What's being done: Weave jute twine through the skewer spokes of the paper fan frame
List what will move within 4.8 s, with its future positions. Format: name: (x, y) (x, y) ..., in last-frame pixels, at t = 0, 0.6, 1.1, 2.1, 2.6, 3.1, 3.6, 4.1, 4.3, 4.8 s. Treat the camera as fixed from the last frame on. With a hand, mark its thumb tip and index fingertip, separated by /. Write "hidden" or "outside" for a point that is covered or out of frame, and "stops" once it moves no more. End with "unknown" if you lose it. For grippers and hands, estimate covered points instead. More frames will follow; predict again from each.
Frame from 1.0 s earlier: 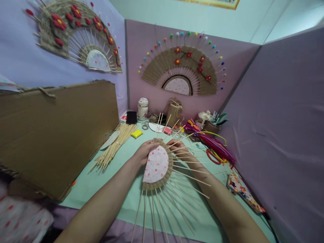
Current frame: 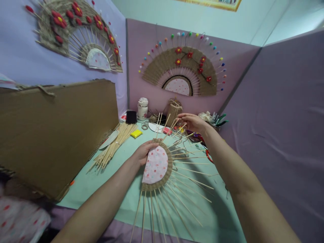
paper fan frame with skewer spokes: (160, 167) (161, 167) (160, 167) (155, 155) (158, 154) (160, 154) (165, 154) (164, 154) (162, 154) (168, 158)
loose jute twine strand: (180, 146) (182, 146) (181, 149) (176, 154) (176, 154) (176, 154) (182, 156) (180, 157) (183, 158) (184, 156)
left hand: (159, 145)/(161, 140) (160, 147)/(162, 141) (160, 146)/(162, 141) (146, 138)/(145, 137) unknown
right hand: (182, 119)/(179, 116) (185, 121)/(183, 119) (186, 124)/(182, 124) (195, 129)/(197, 128) unknown

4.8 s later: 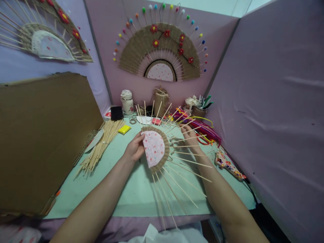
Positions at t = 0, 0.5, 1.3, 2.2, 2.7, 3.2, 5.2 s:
paper fan frame with skewer spokes: (158, 148) (164, 155) (164, 159) (163, 160) (162, 160) (162, 161) (156, 154)
loose jute twine strand: (176, 144) (185, 142) (186, 143) (187, 142) (178, 145) (180, 141) hidden
left hand: (147, 135)/(146, 132) (153, 140)/(153, 135) (156, 139)/(155, 139) (156, 140)/(156, 142) (157, 141)/(155, 142) (158, 142)/(157, 142) (147, 135)/(149, 133)
right hand: (181, 128)/(180, 126) (163, 140)/(163, 132) (162, 141)/(164, 138) (166, 139)/(166, 139) (178, 132)/(180, 135) (190, 122)/(191, 118) unknown

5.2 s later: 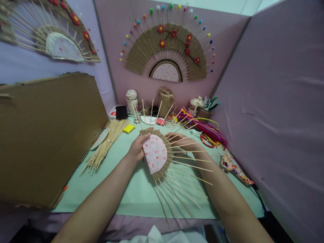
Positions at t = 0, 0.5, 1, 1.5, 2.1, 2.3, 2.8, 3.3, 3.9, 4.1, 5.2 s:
paper fan frame with skewer spokes: (159, 154) (160, 154) (159, 154) (160, 155) (160, 155) (160, 156) (159, 155) (160, 158) (160, 157) (159, 157) (154, 149)
loose jute twine strand: hidden (182, 150) (181, 151) (182, 149) (180, 149) (181, 150) (178, 145) (182, 146) (184, 143) (183, 144) (175, 150)
left hand: (151, 135)/(153, 133) (151, 135)/(153, 131) (150, 135)/(154, 133) (150, 135)/(153, 135) (150, 136)/(156, 133) (150, 136)/(157, 134) (150, 136)/(156, 137) (152, 138)/(157, 137) (152, 138)/(157, 137) (151, 137)/(156, 136) (141, 132)/(145, 131)

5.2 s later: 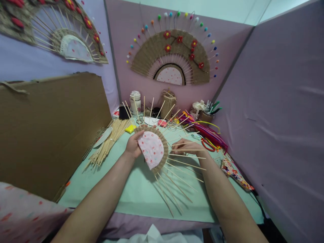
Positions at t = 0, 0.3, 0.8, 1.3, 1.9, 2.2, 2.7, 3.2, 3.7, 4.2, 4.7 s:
loose jute twine strand: (177, 151) (179, 153) (182, 147) (182, 148) (183, 148) (175, 153) (173, 152) (179, 148) (181, 150) (180, 149) (179, 156)
right hand: (176, 153)/(176, 156) (172, 144)/(166, 135) (160, 146)/(159, 135) (156, 151)/(158, 133) (163, 139)/(164, 136) (167, 137)/(166, 138) (166, 139)/(166, 138) (191, 127)/(190, 122) (197, 125)/(196, 126) (196, 124)/(194, 129) (168, 154)/(169, 156)

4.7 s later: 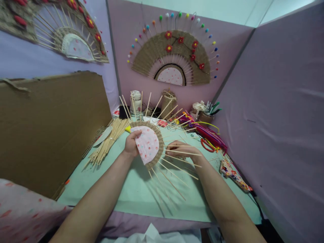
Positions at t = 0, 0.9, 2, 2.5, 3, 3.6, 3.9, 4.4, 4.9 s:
right hand: (168, 154)/(169, 156) (164, 142)/(164, 133) (165, 142)/(166, 139) unknown

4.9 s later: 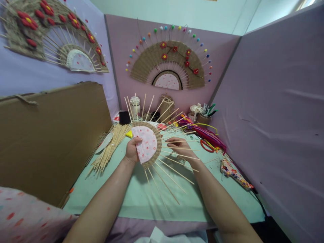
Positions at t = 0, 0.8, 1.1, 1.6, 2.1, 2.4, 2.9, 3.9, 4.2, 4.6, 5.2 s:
paper fan frame with skewer spokes: (149, 144) (139, 139) (136, 139) (142, 141) (148, 143) (149, 144) (148, 143) (143, 139) stops
loose jute twine strand: (176, 155) (179, 151) (179, 153) (177, 154) (179, 155) (178, 157) (176, 156) (179, 154) (184, 153) (178, 150) (179, 152)
left hand: (142, 140)/(147, 131) (132, 136)/(134, 125) (130, 135)/(134, 125) (136, 137)/(141, 128) (141, 140)/(146, 131) (141, 141)/(146, 131) (141, 140)/(146, 130) (136, 136)/(138, 126) (137, 137)/(141, 127) (137, 135)/(144, 127) (136, 135)/(140, 127)
right hand: (167, 145)/(166, 142) (193, 127)/(191, 131) (205, 127)/(202, 131) (194, 130)/(194, 130) (173, 144)/(172, 145) (170, 149)/(168, 150) (171, 152)/(169, 153) (175, 149)/(172, 149) (159, 163)/(155, 165) (163, 161)/(161, 163) (181, 144)/(178, 142)

